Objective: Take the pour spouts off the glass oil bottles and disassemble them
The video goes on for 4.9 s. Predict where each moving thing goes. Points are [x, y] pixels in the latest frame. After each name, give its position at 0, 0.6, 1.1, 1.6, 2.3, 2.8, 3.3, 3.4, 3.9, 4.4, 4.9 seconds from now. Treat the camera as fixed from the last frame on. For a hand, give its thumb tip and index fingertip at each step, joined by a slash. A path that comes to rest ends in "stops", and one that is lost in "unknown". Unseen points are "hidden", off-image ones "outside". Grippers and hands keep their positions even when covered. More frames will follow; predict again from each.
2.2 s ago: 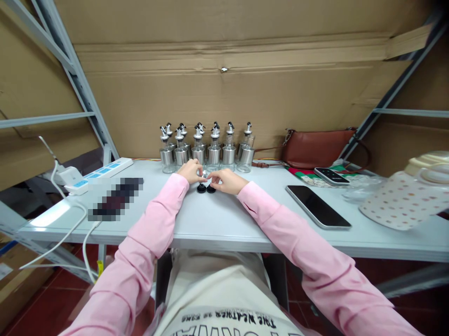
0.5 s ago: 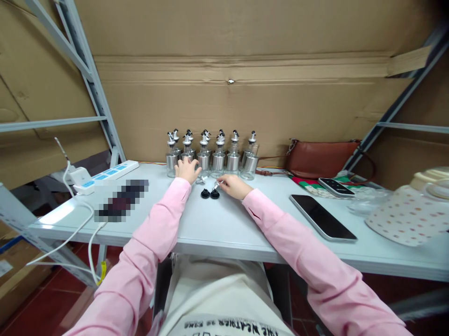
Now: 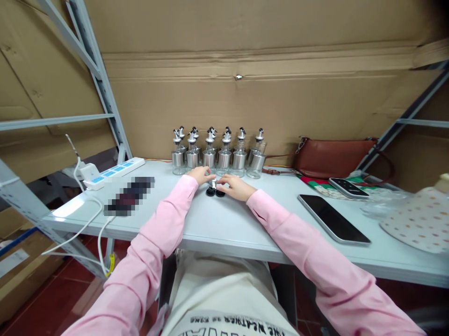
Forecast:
silver pour spout: [226, 138] [226, 138] [227, 137] [237, 120] [239, 122] [251, 111] [242, 127] [244, 127] [233, 143] [231, 146] [243, 134]
left hand: [214, 178]/[210, 175] [214, 183]/[212, 176] [216, 174]/[215, 166] [240, 161]/[226, 142] [222, 170]/[240, 160] [232, 172]/[237, 159] [221, 152]/[215, 141] [202, 145]/[196, 136] [183, 151]/[176, 147] [188, 153]/[185, 150] [204, 159]/[196, 145]
right hand: [217, 187]/[215, 186] [229, 156]/[229, 146] [223, 139]/[226, 137] [221, 119]/[227, 119] [227, 113]/[236, 119] [230, 114]/[235, 112] [230, 138]/[231, 136] [232, 135]/[232, 133] [228, 147]/[226, 144] [227, 150]/[226, 142] [231, 136]/[236, 140]

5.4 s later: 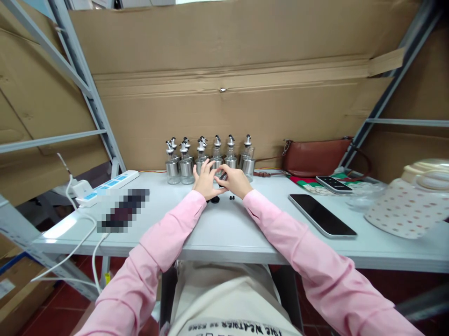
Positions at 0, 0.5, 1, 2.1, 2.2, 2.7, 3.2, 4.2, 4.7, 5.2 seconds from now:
silver pour spout: [220, 174] [217, 180] [211, 171] [210, 173] [210, 173] [211, 173] [210, 173] [210, 173] [210, 173] [213, 178]
black spout lever cap: hidden hidden [223, 169] [228, 184] stops
left hand: [222, 186]/[219, 172] [222, 187]/[218, 184] [214, 175]/[209, 177] [214, 175]/[207, 176] [213, 175]/[207, 176] [213, 175]/[207, 177] [214, 175]/[207, 177] [214, 175]/[207, 176] [214, 176]/[208, 177] [218, 182]/[210, 182]
right hand: [215, 176]/[217, 171] [213, 177]/[213, 170] [222, 163]/[217, 171] [235, 187]/[233, 185] [234, 185]/[232, 186] [234, 184]/[226, 187] [237, 185]/[224, 185] [232, 185]/[222, 188] [230, 185]/[223, 188] [220, 170]/[219, 177]

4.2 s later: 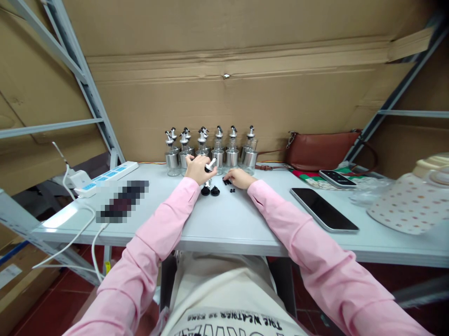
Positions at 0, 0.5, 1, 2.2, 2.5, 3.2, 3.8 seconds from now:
small black spout plug: hidden hidden [222, 166] [233, 177] [233, 179] [232, 186] [231, 188]
right hand: [233, 178]/[223, 181] [232, 178]/[224, 181] [222, 162]/[221, 169] [231, 184]/[233, 180] [230, 182]/[234, 181] [230, 189]/[233, 188] [228, 192]/[233, 190]

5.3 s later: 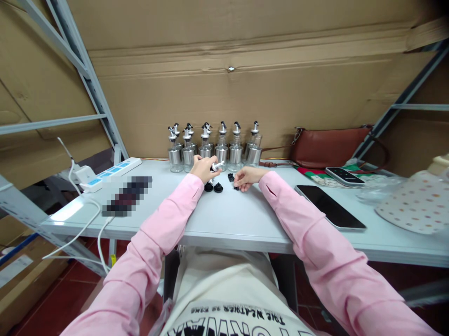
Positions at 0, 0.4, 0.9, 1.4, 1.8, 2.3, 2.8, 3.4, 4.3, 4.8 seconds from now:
right hand: [232, 188]/[236, 185] [232, 187]/[236, 185] [233, 188]/[235, 186] [237, 190]/[234, 185] [235, 189]/[234, 186] [231, 188]/[235, 186] [232, 189]/[236, 187] [231, 187]/[235, 186] [223, 164]/[226, 167] [221, 164]/[225, 168]

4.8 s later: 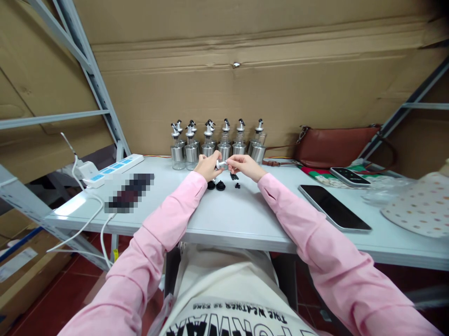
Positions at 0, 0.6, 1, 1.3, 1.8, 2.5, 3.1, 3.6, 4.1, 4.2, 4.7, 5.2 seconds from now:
silver pour spout: [221, 164] [221, 155] [224, 157] [227, 159] [228, 157] [217, 151] [214, 154] [209, 152] [212, 164] [213, 169] stops
black ribbed stopper: hidden hidden hidden hidden hidden [221, 151] [219, 154] [227, 152] [227, 156] [225, 159] [222, 168] [222, 170]
left hand: [223, 169]/[221, 162] [225, 159]/[221, 154] [228, 163]/[223, 157] [226, 159]/[223, 162] [227, 159]/[223, 160] [215, 146]/[209, 158] [215, 146]/[207, 159] [207, 144]/[201, 158] [219, 167]/[216, 165] [219, 173]/[217, 170] [215, 178]/[216, 171] [212, 175]/[216, 167]
right hand: [224, 162]/[228, 166] [224, 166]/[224, 163] [228, 162]/[226, 162] [230, 159]/[230, 161] [229, 147]/[234, 164] [221, 153]/[222, 158] [219, 158]/[220, 156] [229, 154]/[225, 152] [227, 152]/[229, 157] [226, 156]/[227, 160] [222, 164]/[224, 169] [222, 166]/[224, 171]

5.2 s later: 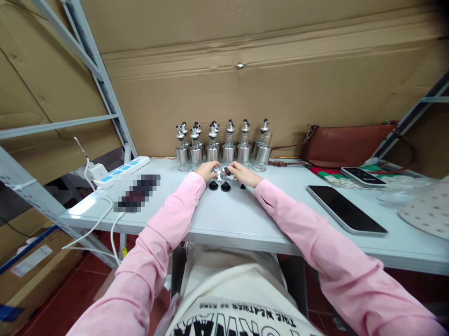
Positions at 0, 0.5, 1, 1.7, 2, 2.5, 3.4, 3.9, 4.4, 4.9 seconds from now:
glass oil bottle with steel sleeve: [213, 153] [213, 153] [213, 153] [213, 153] [213, 153] [213, 153] [213, 151] [225, 154] [253, 156] [236, 157]
silver pour spout: [213, 133] [213, 133] [213, 133] [213, 133] [213, 133] [213, 133] [212, 132] [222, 128] [257, 161] [222, 134]
black ribbed stopper: [227, 171] [226, 175] [224, 181] stops
left hand: [217, 176]/[220, 168] [218, 173]/[214, 173] [221, 184]/[214, 181] [216, 170]/[213, 172] [213, 174]/[214, 171] [216, 176]/[215, 173] [215, 142]/[210, 136] [231, 126]/[223, 128] [284, 165]/[259, 166] [231, 129]/[229, 150]
right hand: [227, 167]/[229, 171] [225, 177]/[224, 174] [225, 183]/[222, 180] [233, 168]/[226, 169] [233, 172]/[229, 169] [230, 175]/[225, 176] [230, 169]/[225, 169] [223, 167]/[233, 138] unknown

